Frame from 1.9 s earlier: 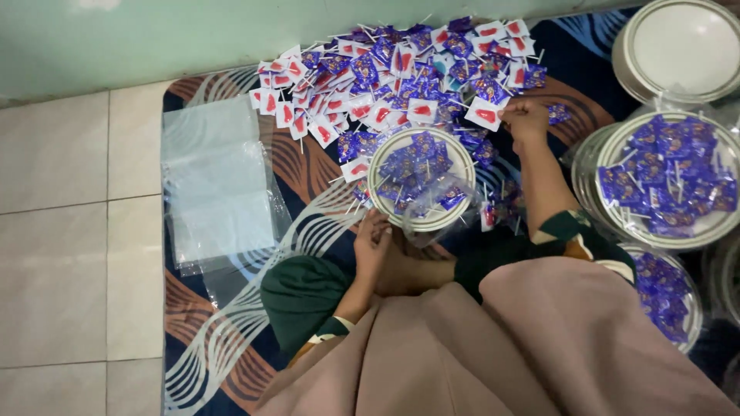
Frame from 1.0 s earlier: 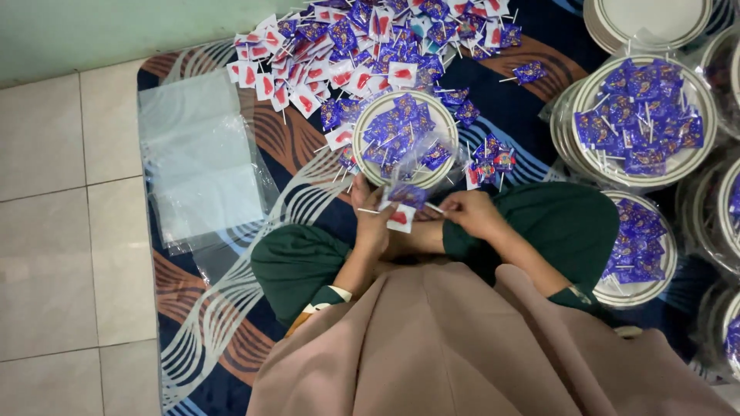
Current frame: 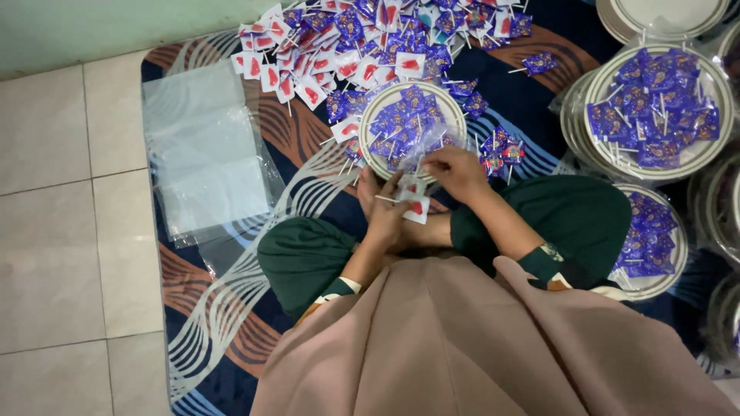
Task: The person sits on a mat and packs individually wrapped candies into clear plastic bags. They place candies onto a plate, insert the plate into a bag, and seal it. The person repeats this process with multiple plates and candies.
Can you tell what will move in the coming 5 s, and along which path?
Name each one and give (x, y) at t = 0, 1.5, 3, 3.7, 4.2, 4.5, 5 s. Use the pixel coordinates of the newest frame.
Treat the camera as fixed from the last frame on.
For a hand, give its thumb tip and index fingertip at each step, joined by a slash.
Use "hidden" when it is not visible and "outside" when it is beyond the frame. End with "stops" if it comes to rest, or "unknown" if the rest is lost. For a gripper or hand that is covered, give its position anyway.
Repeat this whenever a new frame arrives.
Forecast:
purple wrapped lollipop: (473, 105) (473, 105) (473, 105) (473, 105) (469, 108) (462, 106) (462, 136)
red lollipop in purple and white wrapper: (460, 89) (460, 89) (460, 89) (460, 89) (460, 93) (456, 99) (462, 136)
left hand: (417, 204)/(402, 170) (410, 187)/(393, 162) (410, 189)/(407, 164) (415, 193)/(408, 163) (406, 190)/(385, 166) (390, 183)/(369, 163) (420, 186)/(397, 157)
right hand: (428, 168)/(424, 159) (440, 155)/(434, 153) (469, 165)/(468, 164) (426, 166)/(430, 168) (477, 126)/(468, 87) (471, 108)/(468, 97) (461, 139)/(458, 127)

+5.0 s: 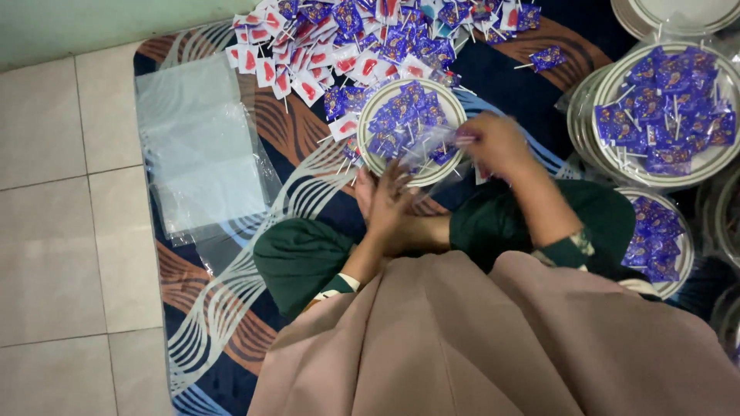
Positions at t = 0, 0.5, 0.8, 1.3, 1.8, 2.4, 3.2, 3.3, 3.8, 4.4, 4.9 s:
purple wrapped lollipop: (462, 138) (447, 179) (432, 171) (428, 164) hidden hidden hidden hidden hidden hidden hidden
red lollipop in purple and white wrapper: (462, 138) (404, 195) (402, 200) (403, 197) (417, 205) (445, 165) (427, 166) hidden hidden hidden hidden
red lollipop in purple and white wrapper: (343, 127) (343, 127) (343, 127) (343, 127) (343, 127) (343, 127) (343, 127) (343, 127) (343, 127) (343, 127) (328, 122)
purple wrapped lollipop: (335, 103) (335, 103) (335, 103) (335, 103) (335, 103) (335, 103) (335, 103) (335, 103) (335, 103) (335, 103) (327, 119)
left hand: (417, 190)/(395, 160) (392, 188)/(362, 165) (390, 192)/(359, 168) (392, 187)/(362, 165) (410, 195)/(406, 184) (424, 199)/(411, 168) (414, 198)/(407, 168) (411, 198)/(407, 168) (340, 168)/(318, 152) (343, 140)/(327, 109) (319, 134)/(322, 131)
right hand: (461, 141)/(458, 129) (445, 188)/(438, 169) (433, 167)/(423, 158) (437, 177)/(424, 172) (428, 204)/(428, 198) (456, 171)/(457, 165) (429, 165)/(427, 157) (437, 170)/(430, 164) (494, 118)/(488, 110) stops

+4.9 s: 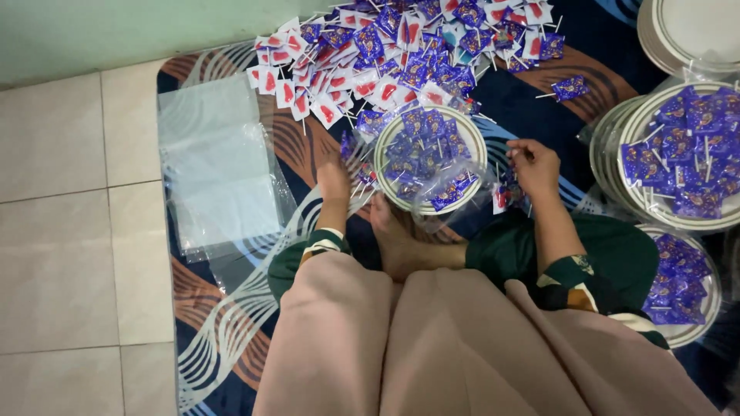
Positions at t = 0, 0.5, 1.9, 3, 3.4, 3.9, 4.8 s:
red lollipop in purple and white wrapper: (347, 146) (408, 222) (402, 228) (436, 193) hidden hidden hidden
purple wrapped lollipop: (346, 143) (426, 226) (443, 195) hidden hidden hidden hidden
left hand: (338, 158)/(340, 154) (427, 227)/(397, 196) (405, 235)/(408, 230) (423, 224)/(421, 205) (423, 222)/(413, 199) (400, 228)/(396, 211) (393, 235)/(393, 223)
right hand: (518, 149)/(510, 141) (426, 230)/(431, 222) (453, 203)/(449, 184) (443, 190)/(442, 190) (473, 183)/(469, 179) (485, 193)/(486, 190) (491, 189)/(492, 186)

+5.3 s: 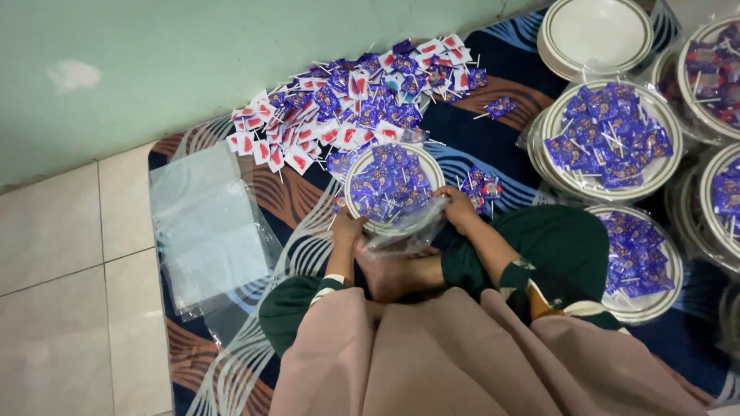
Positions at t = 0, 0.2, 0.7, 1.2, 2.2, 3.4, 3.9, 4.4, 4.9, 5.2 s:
round cream plate of purple lollipops: (394, 188) (389, 179) (356, 168) (369, 158) (353, 158) (329, 154) (337, 159) (386, 184) (389, 190) (407, 162)
clear plastic bag: (397, 196) (391, 190) (382, 187) (402, 185) (387, 189) (372, 187) (369, 195) (383, 175) (388, 182) (405, 156)
left hand: (367, 217)/(353, 210) (359, 207)/(344, 195) (332, 207)/(309, 198) (340, 204)/(321, 187) (333, 200)/(304, 188) (314, 200)/(290, 188) (316, 210)/(296, 197) (347, 228)/(323, 199) (346, 225)/(322, 195) (322, 242)/(350, 244)
right hand: (445, 207)/(432, 194) (445, 202)/(433, 187) (472, 197)/(464, 187) (536, 220)/(545, 213) (454, 376)/(434, 378) (493, 258)/(493, 251) (466, 220)/(465, 210) (434, 169)/(431, 174) (435, 151)/(425, 147) (462, 145)/(463, 134)

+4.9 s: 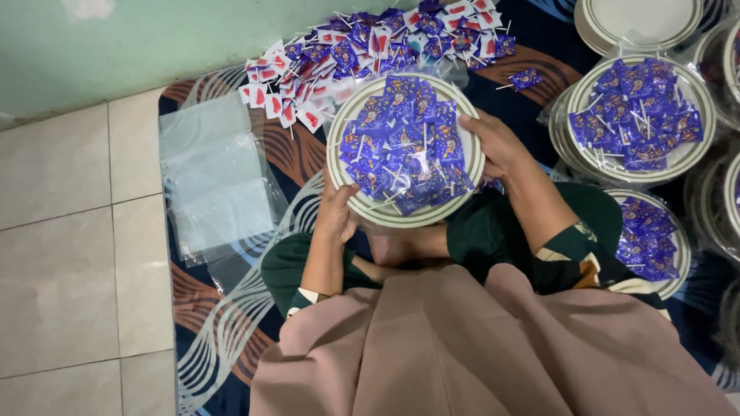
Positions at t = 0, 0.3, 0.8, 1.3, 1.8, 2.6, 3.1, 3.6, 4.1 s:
round cream plate of purple lollipops: (406, 150) (425, 126) (419, 178) (431, 217) (500, 212) (660, 280) (646, 248) stops
clear plastic bag: (405, 143) (424, 120) (419, 171) (431, 208) (501, 206) (662, 277) (647, 246) stops
left hand: (357, 184)/(336, 151) (332, 198)/(359, 205) (321, 195)/(377, 182) (344, 234)/(364, 226) (379, 201)/(408, 176) (387, 217)/(386, 205) (393, 221)/(390, 207) (410, 205)/(402, 184) (405, 213)/(401, 192)
right hand: (457, 113)/(446, 110) (484, 113)/(486, 103) (465, 167)/(464, 145) (491, 203)/(476, 204) (546, 243)/(539, 245) (680, 326)/(672, 301) (663, 282)/(710, 295) (511, 123)/(533, 117) (451, 119)/(472, 110)

